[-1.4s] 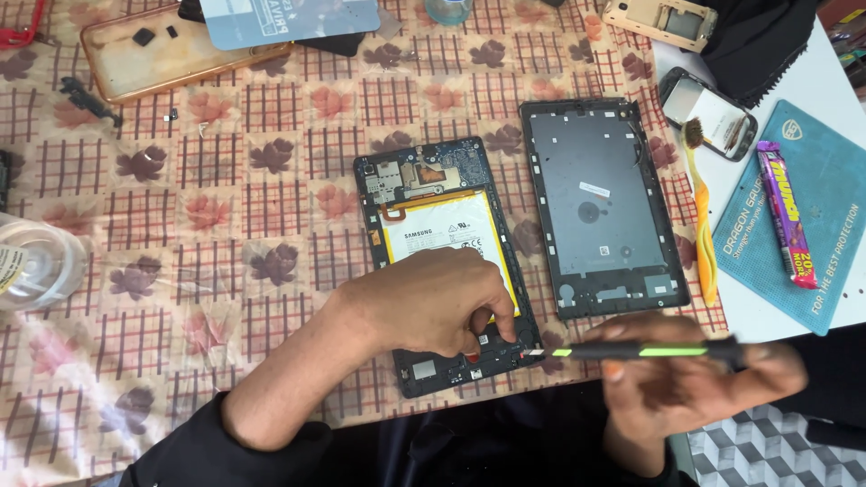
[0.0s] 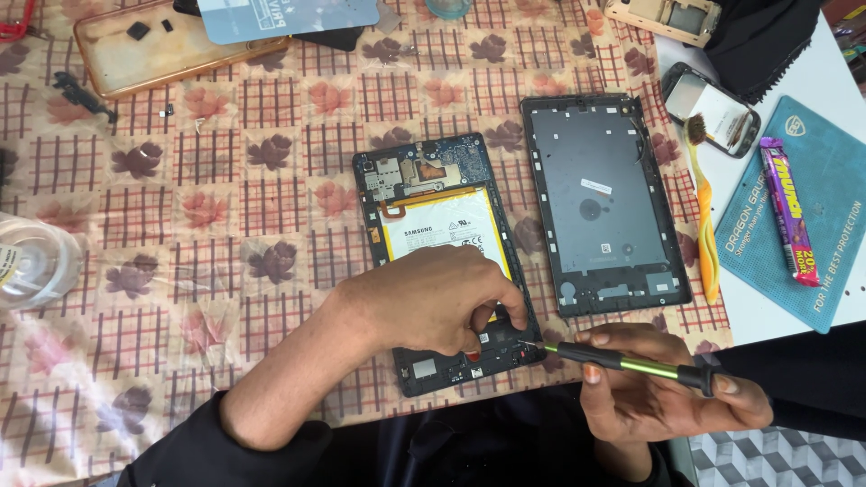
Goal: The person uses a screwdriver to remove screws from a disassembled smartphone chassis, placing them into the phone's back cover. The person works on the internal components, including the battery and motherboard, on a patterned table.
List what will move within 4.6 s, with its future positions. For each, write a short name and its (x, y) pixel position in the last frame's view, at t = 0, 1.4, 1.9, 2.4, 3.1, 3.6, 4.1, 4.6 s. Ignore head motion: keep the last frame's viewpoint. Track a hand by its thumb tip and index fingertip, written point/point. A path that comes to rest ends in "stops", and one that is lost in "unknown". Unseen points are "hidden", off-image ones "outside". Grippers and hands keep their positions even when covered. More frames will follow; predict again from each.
black and green precision screwdriver: (628, 363) (589, 346) (582, 343) (593, 367) (576, 365) (593, 424) (594, 357) (587, 344)
right hand: (591, 360)/(700, 367) (575, 369)/(635, 343) (570, 377)/(631, 341) (571, 393)/(616, 361) (561, 391)/(606, 369) (538, 415)/(607, 431) (551, 366)/(636, 357) (534, 353)/(554, 325)

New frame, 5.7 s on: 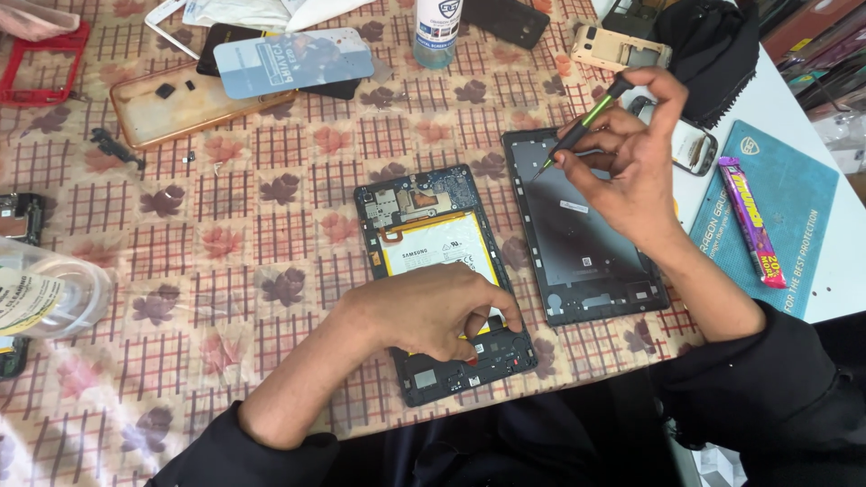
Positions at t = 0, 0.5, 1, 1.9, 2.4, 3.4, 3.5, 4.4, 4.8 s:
black and green precision screwdriver: (583, 123) (568, 291) (541, 317) (540, 314) (539, 316) (510, 369) (489, 368) (503, 380) (456, 391)
left hand: (468, 363)/(510, 327) (464, 356)/(512, 322) (463, 363)/(503, 321) (463, 360)/(502, 319) (463, 360)/(502, 319) (462, 365)/(505, 325) (461, 367)/(503, 322) (396, 296)/(403, 276) (422, 430)/(419, 410)
right hand: (562, 153)/(630, 88) (551, 320)/(618, 239) (528, 346)/(590, 269) (527, 343)/(586, 266) (530, 344)/(591, 269) (481, 406)/(544, 362) (496, 400)/(502, 364) (505, 396)/(514, 382) (485, 407)/(484, 395)

